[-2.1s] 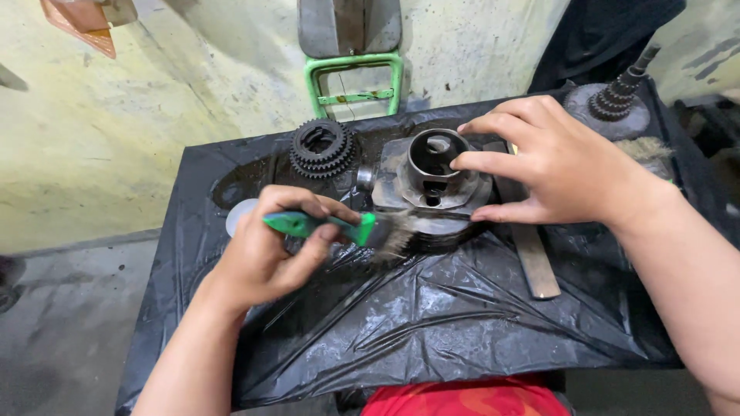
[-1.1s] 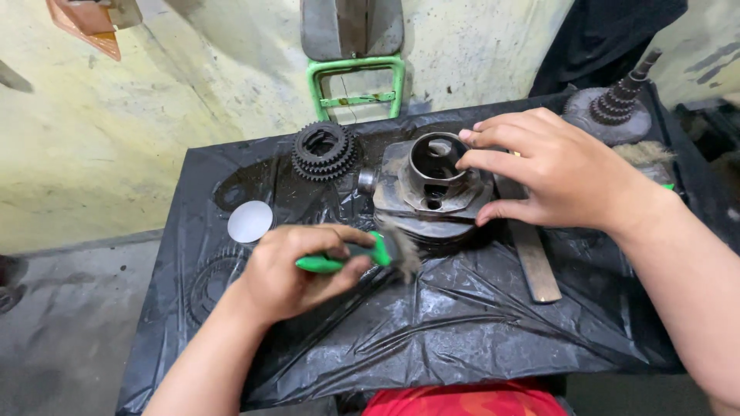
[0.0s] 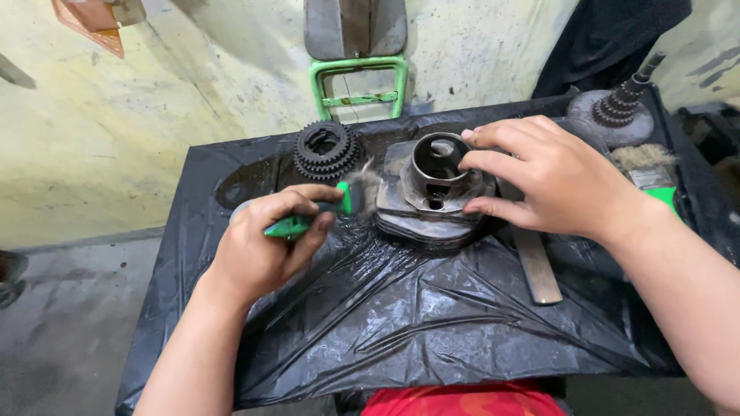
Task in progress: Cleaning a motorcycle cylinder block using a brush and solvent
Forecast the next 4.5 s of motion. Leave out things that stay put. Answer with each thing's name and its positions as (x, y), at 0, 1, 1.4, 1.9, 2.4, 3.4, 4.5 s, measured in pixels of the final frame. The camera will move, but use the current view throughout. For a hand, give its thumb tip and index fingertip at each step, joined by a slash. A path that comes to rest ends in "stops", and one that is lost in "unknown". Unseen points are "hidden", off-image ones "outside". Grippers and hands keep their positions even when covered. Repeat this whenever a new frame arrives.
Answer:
green-handled paintbrush: (324, 208) (338, 210) (347, 245) (347, 243) (338, 235) (331, 261) (347, 244)
metal motorcycle cylinder block: (435, 194) (435, 194) (433, 195) (425, 204) (426, 204) (414, 203) (421, 193)
left hand: (330, 220)/(311, 219) (335, 225)/(310, 211) (345, 256)/(315, 236) (342, 253)/(317, 242) (335, 241)/(306, 225) (323, 260)/(291, 258) (349, 259)/(319, 254)
right hand: (468, 211)/(465, 162) (491, 191)/(467, 157) (490, 189)/(466, 167) (452, 244)/(432, 192) (475, 201)/(456, 178) (457, 199)/(437, 176) (459, 202)/(440, 171)

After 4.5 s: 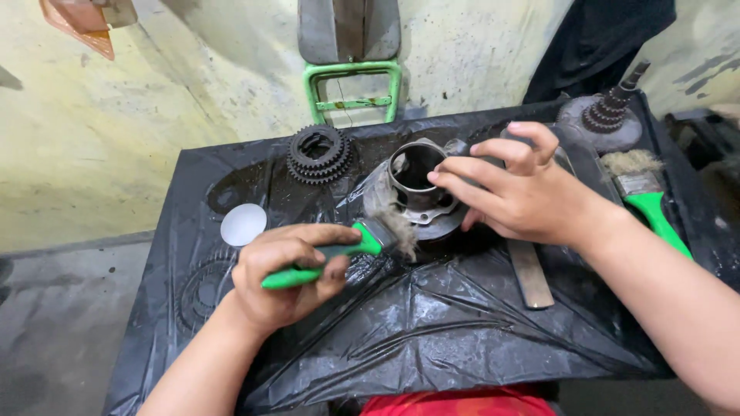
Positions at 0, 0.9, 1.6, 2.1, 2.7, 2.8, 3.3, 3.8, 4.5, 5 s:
green-handled paintbrush: (342, 250) (335, 251) (335, 246) (323, 228) (310, 214) (314, 223) (330, 244) (317, 232) (373, 250) (354, 250)
left hand: (344, 265)/(314, 261) (341, 263)/(312, 271) (330, 261)/(297, 255) (322, 238)/(292, 233) (303, 214)/(264, 208) (310, 228)/(272, 218) (327, 250)/(298, 251) (319, 232)/(285, 235) (366, 267)/(334, 256) (349, 256)/(315, 243)
right hand: (454, 208)/(435, 177) (425, 231)/(422, 180) (451, 232)/(469, 116) (433, 248)/(472, 123) (473, 270)/(436, 177) (470, 261)/(434, 175) (470, 253)/(432, 176) (474, 255)/(434, 177) stops

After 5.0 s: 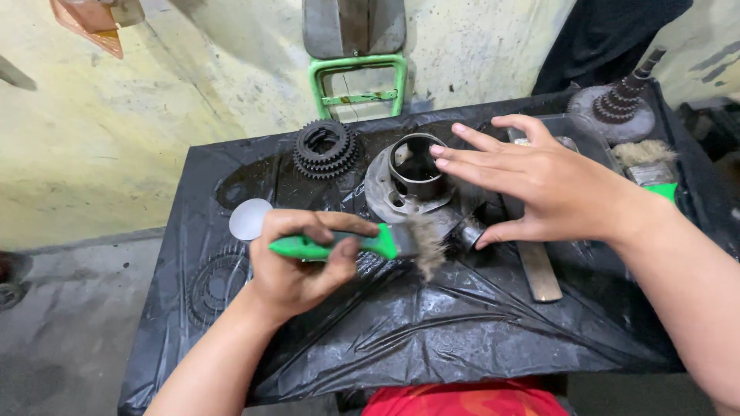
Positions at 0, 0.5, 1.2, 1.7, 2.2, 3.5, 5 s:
green-handled paintbrush: (358, 243) (345, 243) (365, 259) (345, 245) (333, 235) (338, 233) (422, 299)
left hand: (354, 249)/(320, 236) (343, 243)/(311, 234) (361, 264)/(340, 246) (357, 252)/(342, 249) (346, 247)/(320, 255) (297, 236)/(328, 232) (438, 344)/(418, 333)

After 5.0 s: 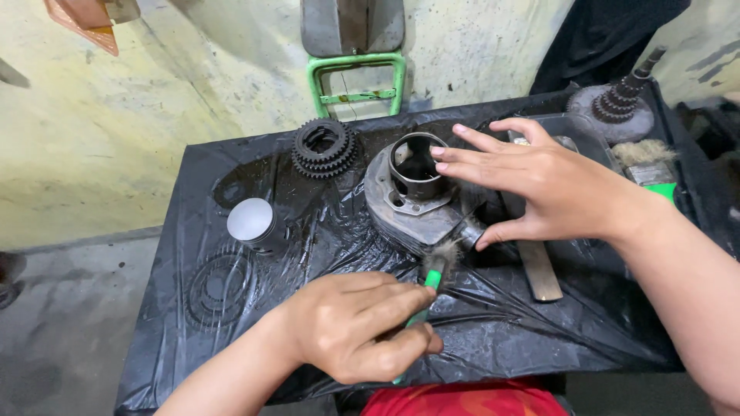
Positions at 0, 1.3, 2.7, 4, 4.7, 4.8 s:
green-handled paintbrush: (423, 300) (346, 246) (325, 211) (314, 205) (323, 223) (335, 227)
left hand: (439, 345)/(419, 334) (350, 259)/(308, 250) (315, 216)/(275, 204) (306, 208)/(266, 205) (314, 214)/(271, 211) (329, 223)/(286, 214)

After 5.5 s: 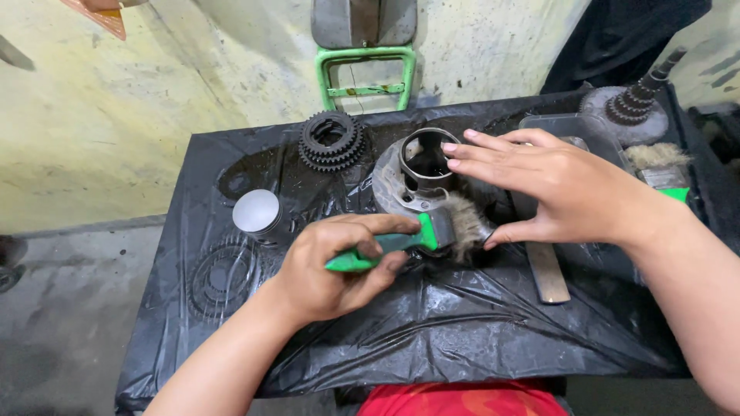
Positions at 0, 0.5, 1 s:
green-handled paintbrush: (402, 240) (375, 238) (323, 205)
left hand: (403, 261)/(371, 258) (369, 248)/(342, 232) (318, 191)/(276, 185)

